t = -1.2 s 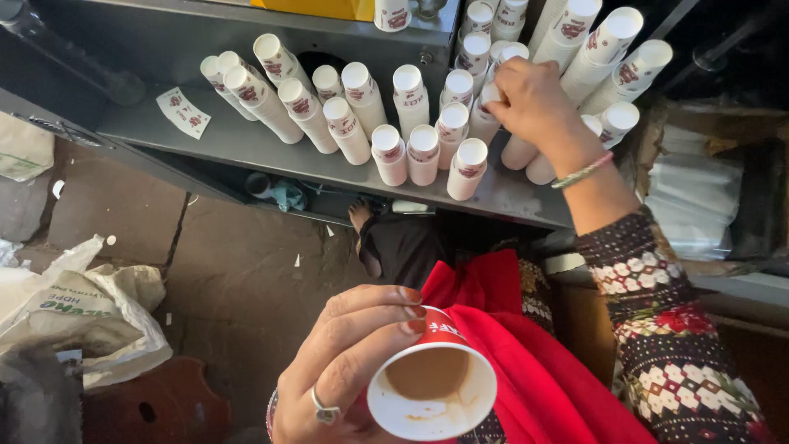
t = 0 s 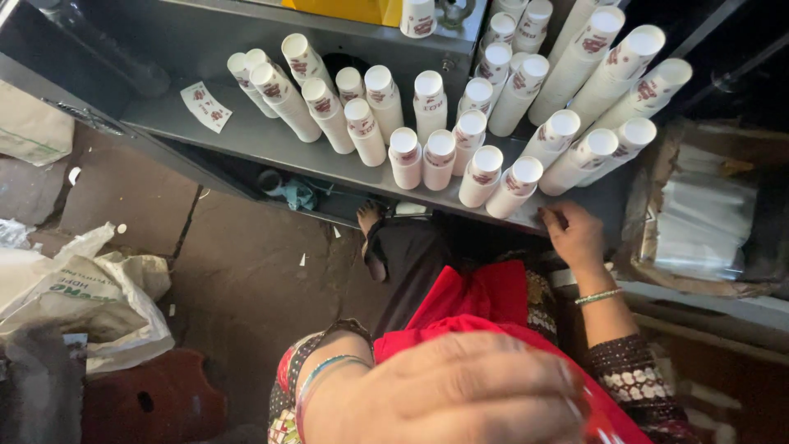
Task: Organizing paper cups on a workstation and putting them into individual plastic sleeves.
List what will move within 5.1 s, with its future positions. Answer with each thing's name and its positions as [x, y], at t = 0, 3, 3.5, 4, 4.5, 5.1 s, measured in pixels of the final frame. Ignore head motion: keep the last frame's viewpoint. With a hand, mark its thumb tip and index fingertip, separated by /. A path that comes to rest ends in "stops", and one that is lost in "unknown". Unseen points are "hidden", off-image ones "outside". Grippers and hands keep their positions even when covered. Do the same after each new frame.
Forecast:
red paper tea cup: [598, 413] [471, 358] outside hidden hidden [603, 416]
tall stack of white paper cups: hidden [741, 219] [646, 192] [686, 187] [715, 185] [720, 178]
left hand: [509, 411]/[568, 411] [465, 373]/[463, 311] [552, 433]/outside outside outside [556, 406]/[584, 367]
right hand: [544, 210]/[551, 206] outside [661, 183]/[670, 154] [655, 184]/[666, 140] [659, 177]/[676, 134] [488, 270]/[490, 259]

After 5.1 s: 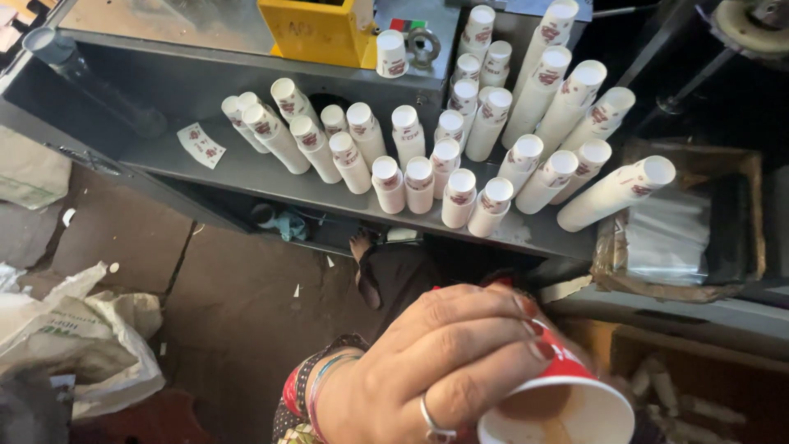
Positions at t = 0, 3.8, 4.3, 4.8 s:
red paper tea cup: [551, 388] hidden hidden [238, 381]

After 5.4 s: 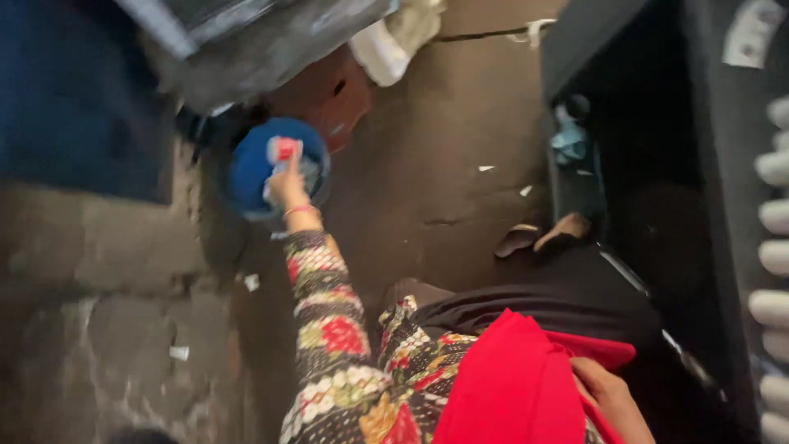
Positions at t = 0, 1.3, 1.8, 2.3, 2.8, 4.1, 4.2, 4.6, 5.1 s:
left hand: [300, 154]/[304, 174] outside outside outside outside outside outside outside outside
right hand: [566, 374]/[561, 364] outside outside outside outside outside outside outside outside

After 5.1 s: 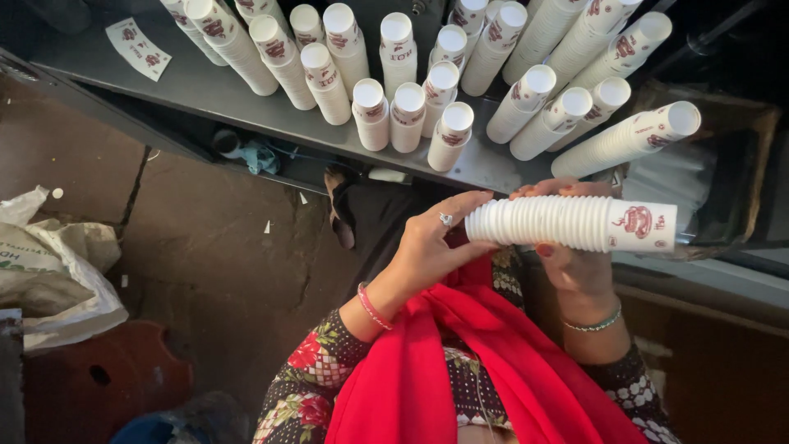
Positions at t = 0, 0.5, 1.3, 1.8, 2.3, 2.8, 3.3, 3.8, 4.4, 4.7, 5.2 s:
medium stack of white paper cups: [570, 223] [543, 191] [491, 159] [491, 143] stops
tall stack of white paper cups: [625, 141] [625, 141] [625, 141] [606, 150] [610, 155] [541, 165] [536, 157] [525, 150] [533, 158] [549, 151] [549, 151]
left hand: [492, 247]/[485, 196] [487, 216]/[483, 180] [467, 163]/[469, 145] [497, 179]/[502, 170] [562, 184]/[552, 178] [502, 202]/[501, 197] [502, 180]/[497, 193] [500, 179]/[505, 190] [522, 189]/[509, 208] [511, 201]/[502, 216] [522, 206]/[515, 217]
right hand: [540, 247]/[570, 198] [507, 205]/[521, 169] [475, 186]/[479, 155] [630, 141]/[639, 105] [614, 163]/[638, 124] [533, 176]/[562, 133] [520, 175]/[544, 133] [510, 167]/[535, 129] [556, 177]/[585, 159] [677, 132]/[681, 122] [708, 123]/[694, 119]

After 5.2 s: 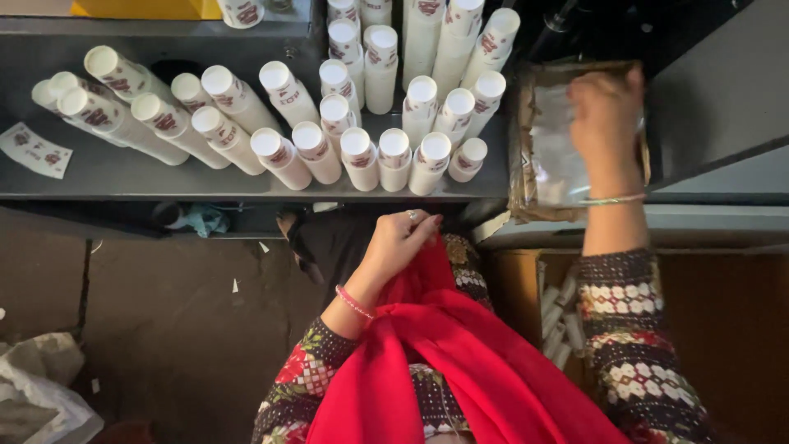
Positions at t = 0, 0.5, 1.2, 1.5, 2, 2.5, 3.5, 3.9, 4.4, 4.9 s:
tall stack of white paper cups: [430, 163] [430, 163] [430, 163] [430, 163] [430, 163] [430, 163] [430, 163] [430, 163] [444, 246] [446, 293]
clear plastic sleeve: [561, 142] [513, 163] [528, 161] [713, 199] [561, 252] [542, 289] [488, 285] [488, 200] [442, 258] [442, 305]
left hand: [437, 220]/[435, 231] [511, 214]/[509, 179] [503, 170]/[513, 180] [566, 123]/[565, 138] [519, 213]/[520, 205] [455, 249]/[463, 227] [462, 267]/[450, 267] [431, 195]/[437, 191] [416, 214]/[417, 207] [467, 269]/[464, 245]
right hand: [582, 104]/[569, 102] [512, 216]/[506, 199] [560, 186]/[557, 181] [773, 159]/[776, 163] [568, 209]/[571, 205] [470, 250]/[476, 246] [458, 251]/[465, 249] [474, 153]/[475, 153] [437, 198]/[438, 193] [476, 244]/[482, 239]

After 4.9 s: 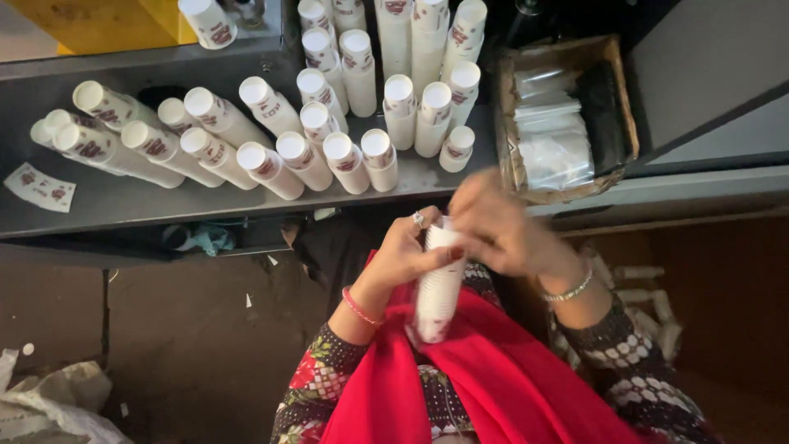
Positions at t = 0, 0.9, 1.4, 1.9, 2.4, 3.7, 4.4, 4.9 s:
medium stack of white paper cups: [380, 160] [380, 160] [380, 160] [380, 160] [380, 160] [380, 160] [380, 160] [420, 248]
clear plastic sleeve: hidden [557, 123] [481, 227] [422, 252] [422, 254] [411, 269] [471, 170] [424, 264]
left hand: [459, 255]/[454, 232] [415, 220]/[417, 214] [434, 238]/[438, 230] [406, 226]/[410, 223] [368, 235]/[378, 237] [399, 247]/[401, 238] [375, 195]/[383, 194] [397, 214]/[397, 210]
right hand: [462, 229]/[468, 224] [559, 83]/[558, 86] [530, 188]/[528, 185] [427, 239]/[431, 232] [437, 260]/[456, 250] [435, 241]/[435, 248] [406, 143]/[405, 138] [409, 195]/[408, 193]

